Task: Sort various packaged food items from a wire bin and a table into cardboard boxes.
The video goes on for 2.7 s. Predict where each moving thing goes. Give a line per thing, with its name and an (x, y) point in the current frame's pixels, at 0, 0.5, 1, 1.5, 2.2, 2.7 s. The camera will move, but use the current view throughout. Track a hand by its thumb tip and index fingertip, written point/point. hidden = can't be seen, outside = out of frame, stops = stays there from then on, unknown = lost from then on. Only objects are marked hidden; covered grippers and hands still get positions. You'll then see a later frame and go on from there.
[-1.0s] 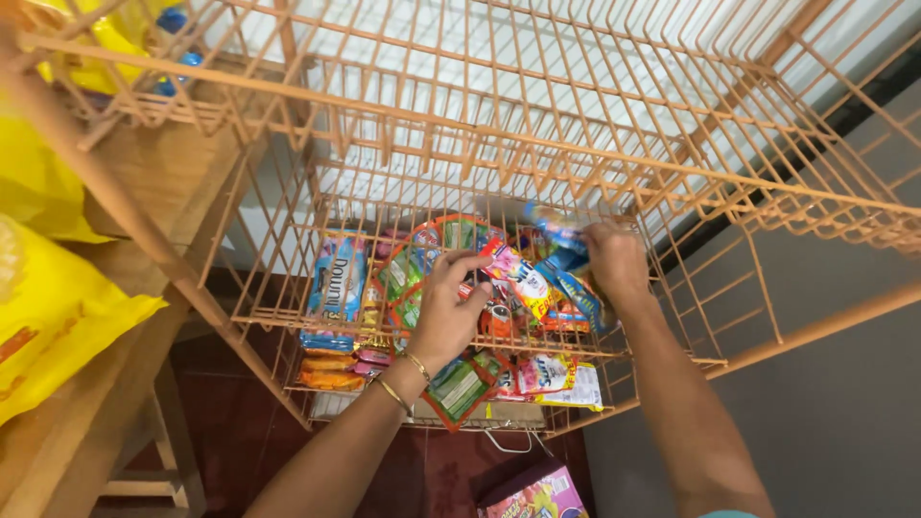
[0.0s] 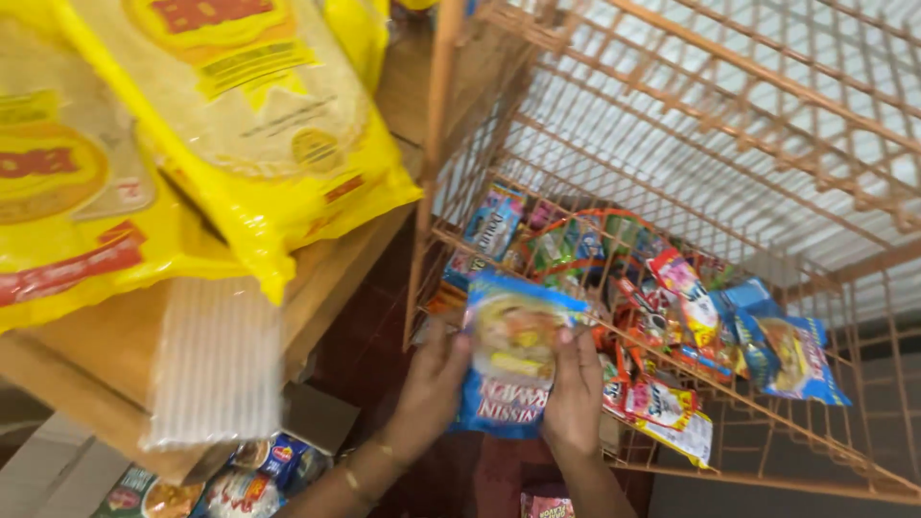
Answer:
blue Nissin Ramen packet: (515, 355) (439, 443) (412, 444) (344, 456) outside outside
left hand: (469, 335)/(479, 320) (422, 430)/(426, 380) (380, 390)/(391, 391) (286, 447)/(311, 442) outside outside
right hand: (569, 331)/(547, 334) (461, 409)/(473, 364) (432, 389)/(430, 385) (369, 398)/(365, 400) outside/(290, 507) outside/(204, 510)

